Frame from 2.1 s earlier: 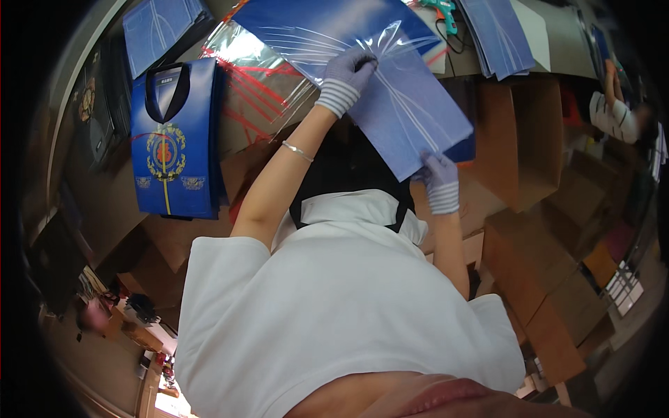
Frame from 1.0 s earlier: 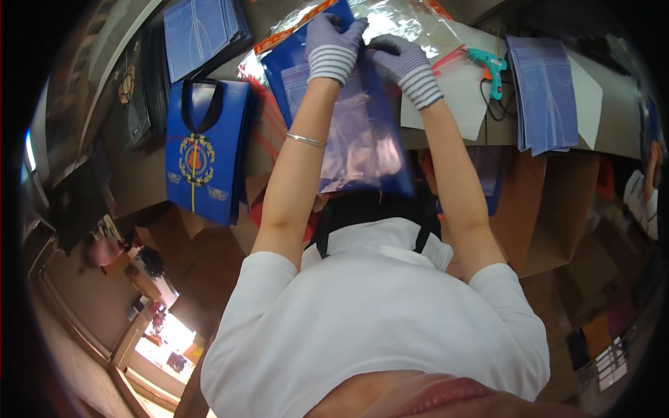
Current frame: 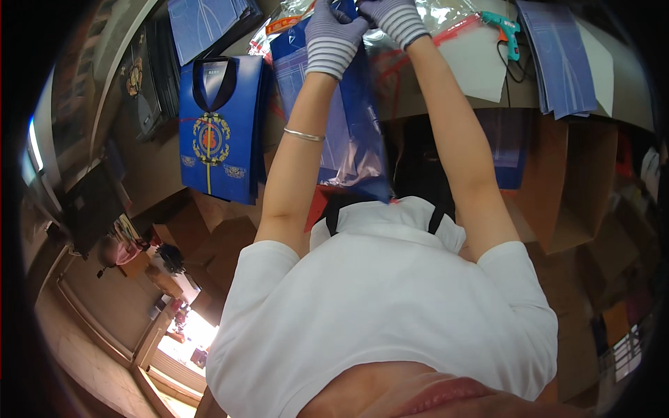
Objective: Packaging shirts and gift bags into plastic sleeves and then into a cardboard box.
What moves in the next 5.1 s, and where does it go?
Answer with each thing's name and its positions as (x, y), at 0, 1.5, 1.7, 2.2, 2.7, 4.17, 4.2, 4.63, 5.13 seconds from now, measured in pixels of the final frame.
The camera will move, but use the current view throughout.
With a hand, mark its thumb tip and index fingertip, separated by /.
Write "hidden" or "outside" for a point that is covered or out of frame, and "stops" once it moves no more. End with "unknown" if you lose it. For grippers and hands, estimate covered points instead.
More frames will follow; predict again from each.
blue paper shirt with gold emblem: (334, 110) (355, 98) (355, 92) (371, 82) (389, 112) (388, 107) (387, 104) (472, 95) (457, 91)
paper jeans: (329, 120) (355, 91) (360, 83) (382, 79) (400, 112) (393, 95) (392, 92) (476, 85) (466, 79)
clear plastic sleeve with orange header: (337, 108) (356, 98) (356, 92) (370, 77) (378, 108) (310, 105) (297, 102) (194, 142) (314, 155)
left hand: (369, 19)/outside (322, 150)/(326, 145) (331, 151)/(334, 147) (364, 165)/(367, 161) (299, 90)/(303, 89) (179, 101)/(181, 92) (163, 100)/(165, 90) (140, 176)/(134, 170) (303, 164)/(302, 160)
right hand: (361, 3)/(362, 5) (325, 154)/(323, 146) (334, 148)/(331, 138) (415, 136)/(420, 127) (439, 162)/(443, 147) (500, 145)/(490, 134) (499, 144)/(489, 131) (533, 146)/(528, 136) (551, 155)/(551, 138)

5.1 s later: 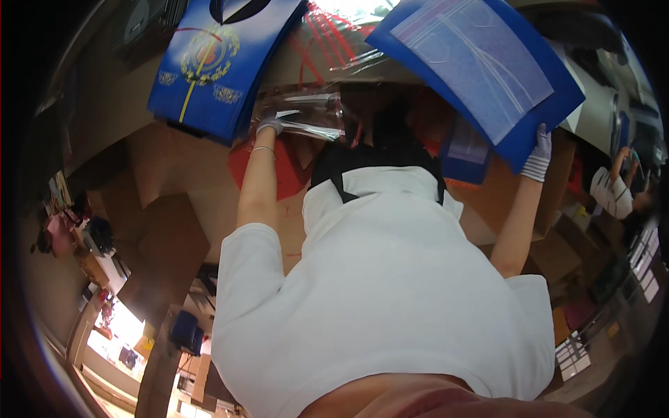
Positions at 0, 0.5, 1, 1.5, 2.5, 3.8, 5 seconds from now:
blue paper shirt with gold emblem: (476, 65) (372, 53) (389, 40) (519, 79) (519, 104) (456, 100) (456, 86)
paper jeans: (474, 63) (447, 48) (415, 34) (378, 22) outside outside outside
left hand: (285, 119)/(282, 117) (312, 44)/(337, 47) (331, 50)/(334, 48) (418, 58)/(422, 51) outside (388, 17)/(385, 7) outside
right hand: (543, 122)/(538, 114) (428, 99)/(415, 83) (442, 97)/(450, 88) (522, 149)/(527, 141) (505, 157)/(507, 155) (460, 162)/(457, 151) (501, 140)/(497, 128)

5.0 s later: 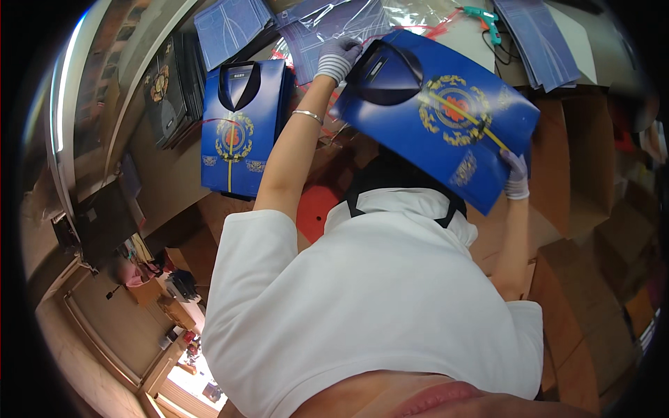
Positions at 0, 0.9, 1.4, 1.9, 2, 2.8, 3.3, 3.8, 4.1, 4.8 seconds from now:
blue paper shirt with gold emblem: (444, 110) (450, 95) (446, 102) (449, 96) (447, 96) (448, 92) (456, 86) (420, 97) stops
clear plastic sleeve with orange header: (361, 21) (353, 24) (350, 25) (354, 22) (352, 23) (359, 23) (369, 20) (377, 23) (381, 23) (391, 32)
left hand: (360, 46)/(357, 45) (338, 59)/(332, 56) (331, 56)/(327, 59) (346, 59)/(339, 54) (345, 59)/(338, 54) (340, 61)/(336, 61) (360, 66)/(355, 63) (345, 60)/(341, 69) (344, 60)/(342, 64) (344, 68)/(344, 67)
right hand: (505, 150)/(501, 137) (496, 147)/(494, 138) (493, 157)/(492, 149) (493, 152)/(495, 144) (493, 152)/(496, 142) (489, 150)/(490, 143) (489, 145)/(486, 140) (464, 75)/(461, 77) (439, 25)/(441, 21) (456, 36)/(453, 34)

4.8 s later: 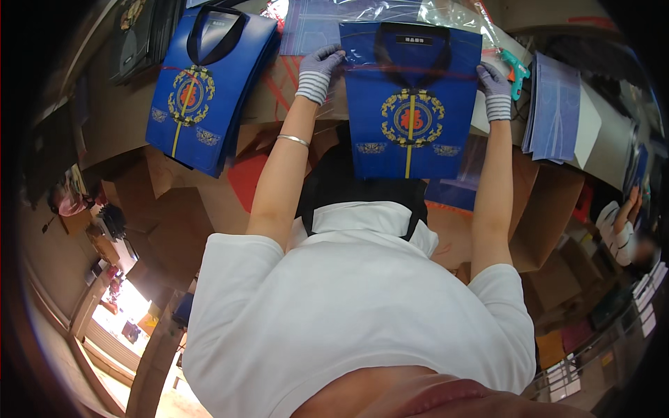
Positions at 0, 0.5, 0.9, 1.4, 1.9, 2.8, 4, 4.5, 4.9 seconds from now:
blue paper shirt with gold emblem: (410, 104) (408, 109) (415, 106) (494, 118) (465, 28) (390, 42) stops
paper jeans: (332, 23) (332, 23) (332, 23) (344, 36) outside (467, 178) (455, 135) (469, 137) (480, 121)
clear plastic sleeve with orange header: (413, 33) (413, 49) (415, 98) (493, 111) (466, 34) (386, 37) (391, 41) (376, 35) (376, 35)
left hand: (343, 52)/(343, 51) (348, 78)/(344, 78) (348, 180)/(345, 178) (329, 5)/outside (162, 26)/(172, 1) (423, 78)/(423, 69) (431, 88)/(432, 84) (414, 76)/(413, 74) (415, 76)/(412, 73)
right hand: (478, 68)/(476, 64) (471, 84)/(471, 81) (446, 185)/(444, 185) (522, 229)/(530, 220) (516, 132)/(514, 127) (473, 219)/(473, 208) (438, 173)/(439, 164) (481, 182)/(483, 171) (470, 165)/(465, 155)

